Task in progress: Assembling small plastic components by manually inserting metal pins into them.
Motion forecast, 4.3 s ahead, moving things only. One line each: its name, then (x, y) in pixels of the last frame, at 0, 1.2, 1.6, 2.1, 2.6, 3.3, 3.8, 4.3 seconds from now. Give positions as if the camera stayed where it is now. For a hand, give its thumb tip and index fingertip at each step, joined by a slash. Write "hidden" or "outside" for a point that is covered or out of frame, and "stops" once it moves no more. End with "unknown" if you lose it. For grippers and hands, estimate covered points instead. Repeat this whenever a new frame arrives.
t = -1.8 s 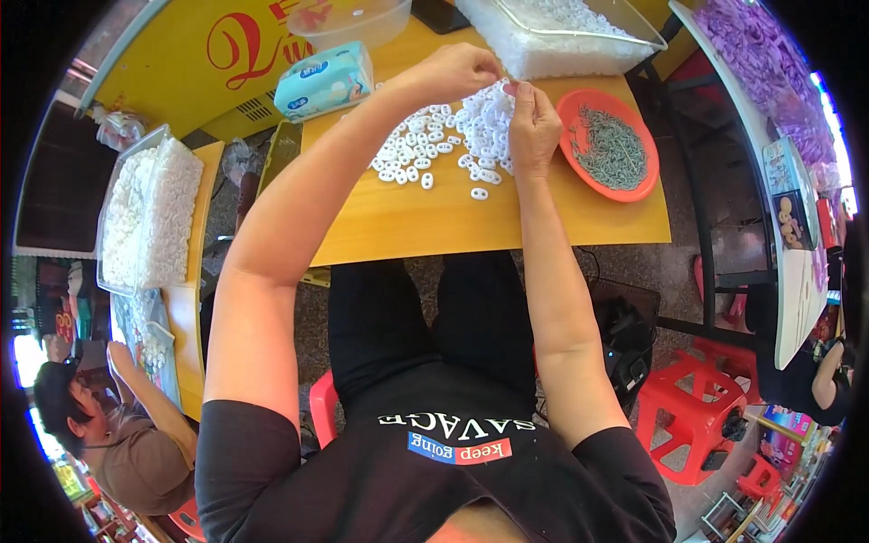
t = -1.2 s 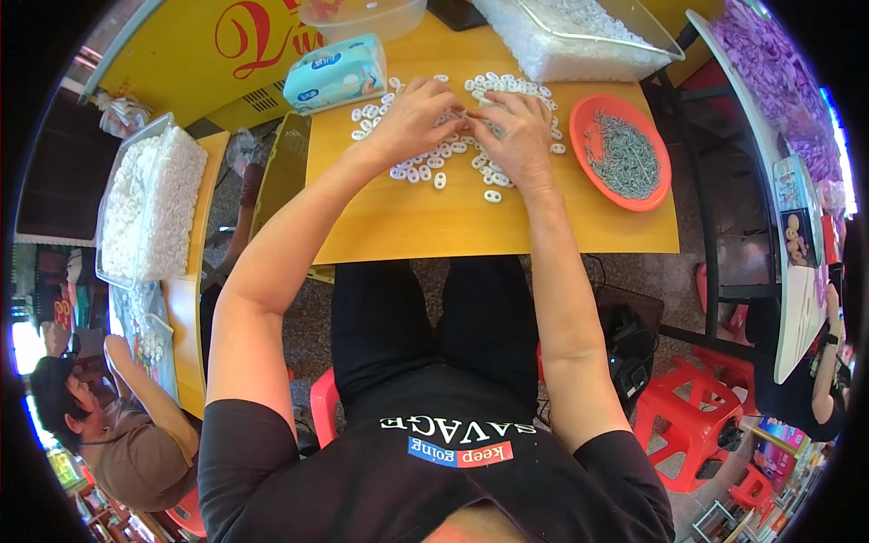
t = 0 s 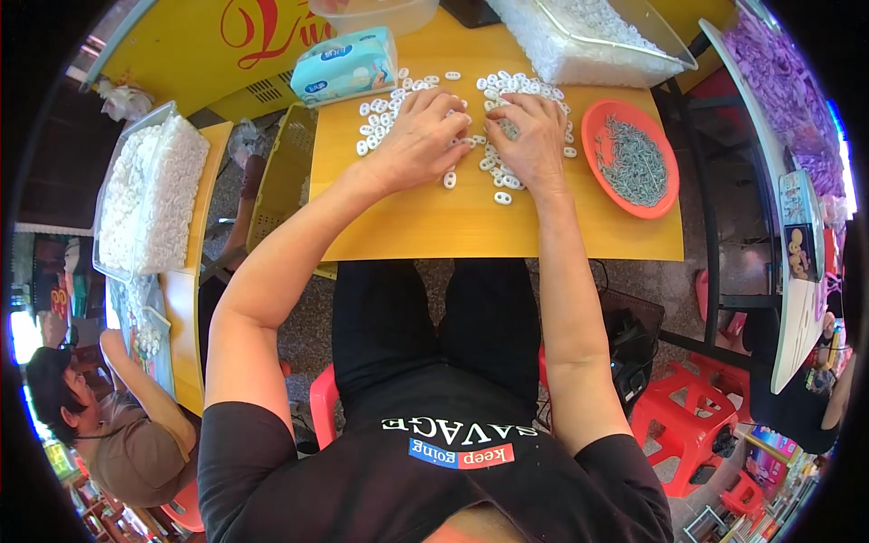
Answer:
bunch of white oval plastic pieces: (384, 119) (389, 135) (400, 129) (415, 138) (397, 141) (409, 143) (396, 135) (399, 123)
left hand: (465, 148)/(462, 131) (404, 140)/(370, 99) (406, 126)/(378, 95) (380, 115)/(368, 95) (356, 133)/(349, 117) (365, 138)/(356, 120) (408, 175)/(370, 119) (423, 167)/(390, 114)
right hand: (493, 122)/(496, 118) (386, 102)/(395, 94) (397, 95)/(400, 84) (529, 98)/(496, 83) (433, 150)/(437, 119) (474, 139)/(467, 134) (409, 150)/(431, 113) (400, 136)/(418, 103)

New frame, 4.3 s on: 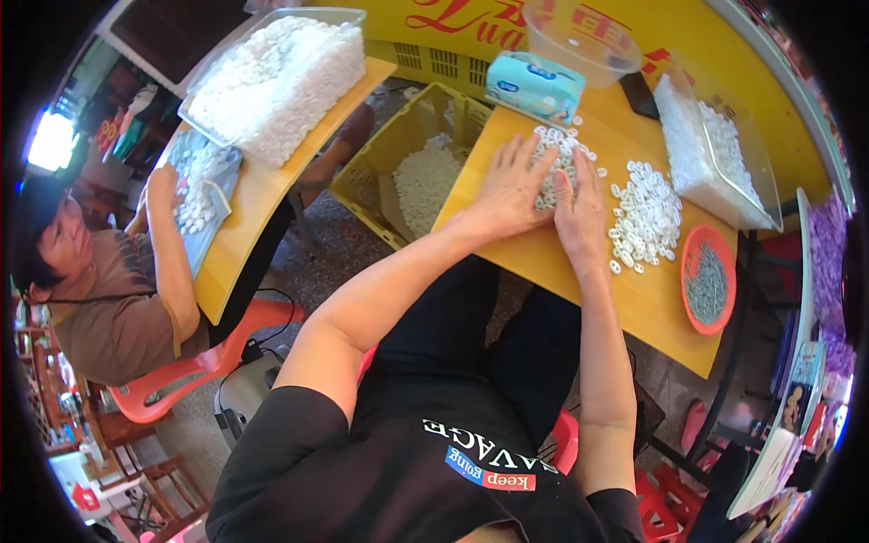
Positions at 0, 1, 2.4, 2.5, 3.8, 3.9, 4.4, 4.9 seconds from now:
bunch of white oval plastic pieces: (557, 160) (560, 163) (579, 158) (581, 159) (581, 157) (582, 158) (588, 146) (595, 142)
left hand: (555, 206)/(553, 148) (554, 183)/(535, 138) (572, 150)/(571, 140) (574, 148)/(573, 141) (557, 104)/(578, 119) (557, 102)/(579, 117) (555, 72)/(577, 87) (565, 68)/(584, 83)
right hand: (556, 172)/(577, 152) (569, 199)/(578, 174) (610, 157)/(597, 144) (610, 160)/(596, 145) (614, 149)/(602, 139) (613, 148)/(602, 139) (613, 136)/(609, 129) (617, 135)/(609, 124)

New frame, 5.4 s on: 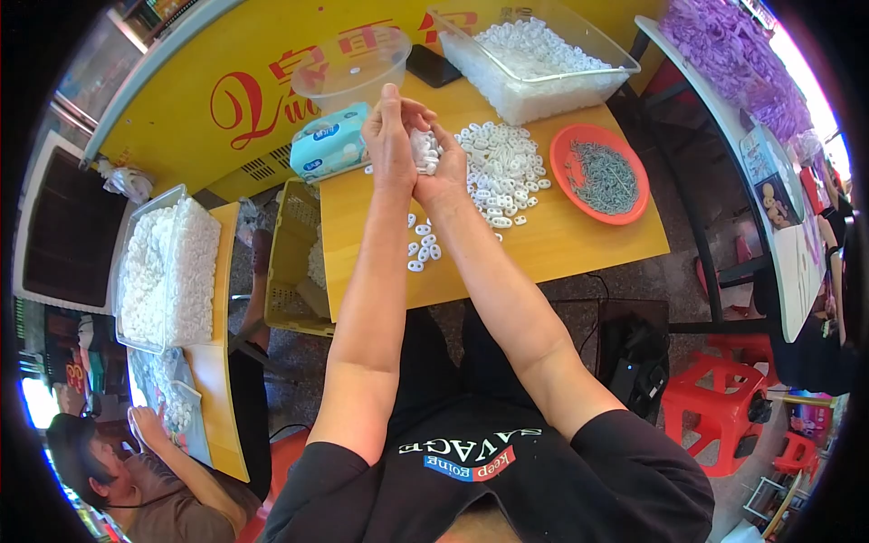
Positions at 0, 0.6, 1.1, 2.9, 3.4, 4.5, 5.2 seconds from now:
handful of white oval plastic pieces: hidden hidden hidden (410, 148) (407, 152) (397, 200) (395, 197)
left hand: (386, 86)/(419, 110) (425, 86)/(447, 99) (391, 59)/(432, 66) (433, 230)/(432, 214) (426, 220)/(379, 174) (420, 214)/(376, 169) (412, 216)/(382, 171)
right hand: (435, 121)/(419, 112) (436, 126)/(420, 114) (433, 131)/(424, 125) (788, 108)/(776, 98) (417, 136)/(411, 129) (393, 169)/(397, 149) (380, 189)/(393, 157)

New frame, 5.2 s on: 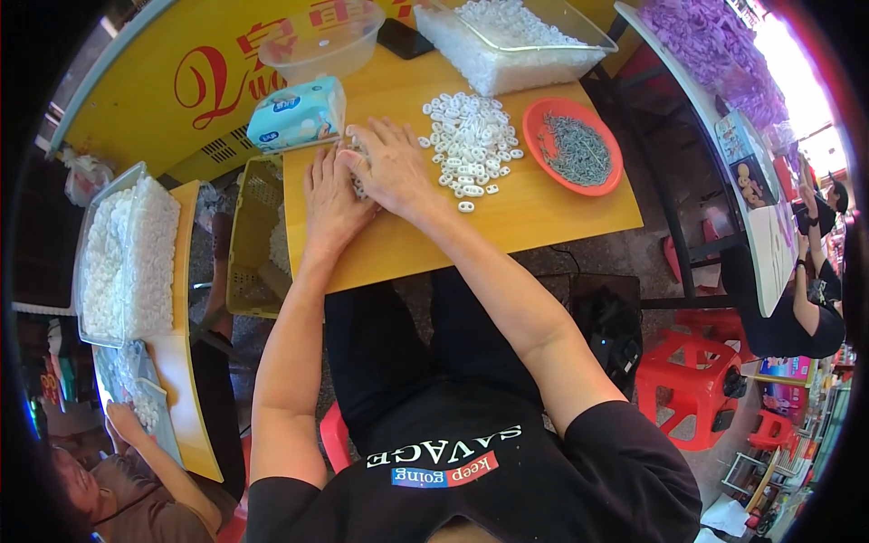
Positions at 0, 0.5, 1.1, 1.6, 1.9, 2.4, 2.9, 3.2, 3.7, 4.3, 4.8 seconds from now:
handful of white oval plastic pieces: (358, 168) (356, 171) (367, 174) (378, 167) (392, 140) (397, 138) (399, 101) (409, 113) (414, 98) (734, 74) (744, 145)
small cluster of white oval plastic pieces: hidden hidden hidden hidden (399, 206) (399, 206) (399, 206) (399, 206) (399, 206) (394, 183) (377, 180)
left hand: (376, 189)/(346, 142) (369, 188)/(346, 141) (393, 197)/(334, 146) (380, 145)/(367, 128) (377, 118)/(380, 123) (346, 101)/(374, 103) (334, 52)/(365, 51) (377, 20)/(416, 52) (373, 31)/(402, 51) (423, 194)/(404, 136) (390, 177)/(392, 160)
right hand: (344, 159)/(357, 127) (344, 161)/(357, 133) (349, 135)/(348, 135) (375, 115)/(367, 123) (405, 102)/(382, 110) (416, 102)/(397, 101) (413, 85)/(401, 78) (416, 90)/(408, 83) (431, 78)/(427, 70) (763, 84)/(765, 78) (760, 127)/(754, 123)

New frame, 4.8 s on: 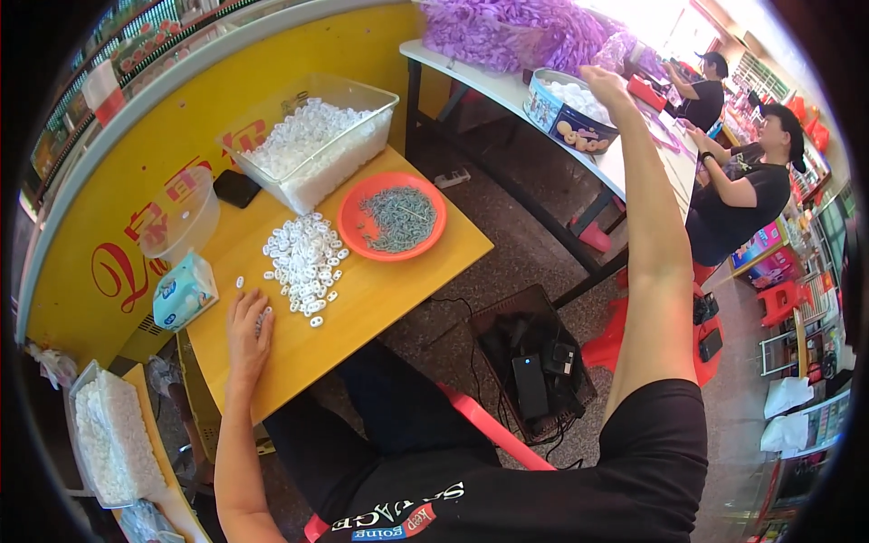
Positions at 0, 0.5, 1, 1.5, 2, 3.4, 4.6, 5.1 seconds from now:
left hand: (266, 317)/(262, 302) (260, 319)/(261, 309) (264, 325)/(259, 316) (258, 322)/(250, 320) (261, 325)/(251, 327) (282, 293)/(276, 297) (269, 315)/(270, 324) (274, 317)/(273, 329)
right hand: (578, 69)/(575, 69) (579, 83)/(575, 77) (383, 298)/(367, 297) (557, 106)/(577, 88) (416, 222)/(410, 205) (278, 312)/(255, 321) unknown

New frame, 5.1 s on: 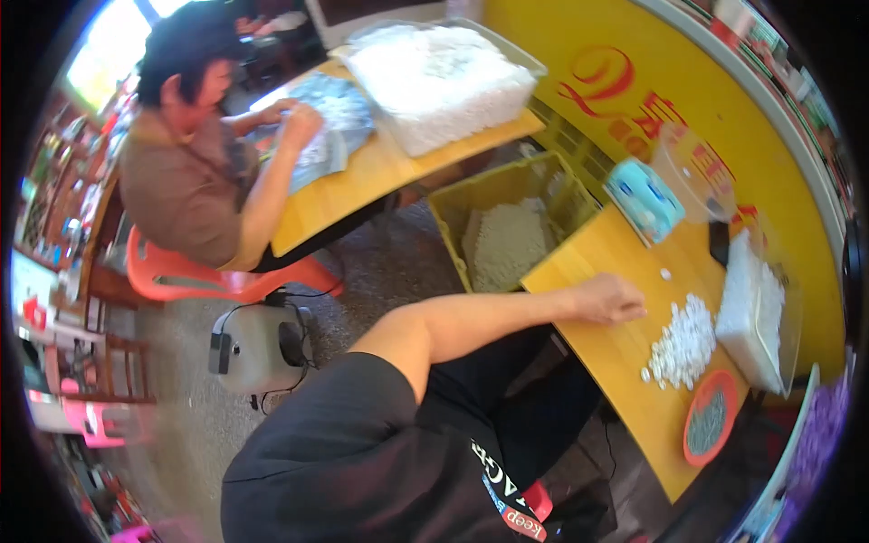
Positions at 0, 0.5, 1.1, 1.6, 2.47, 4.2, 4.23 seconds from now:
right hand: (809, 413)/(814, 413) (764, 519)/(764, 527) unknown

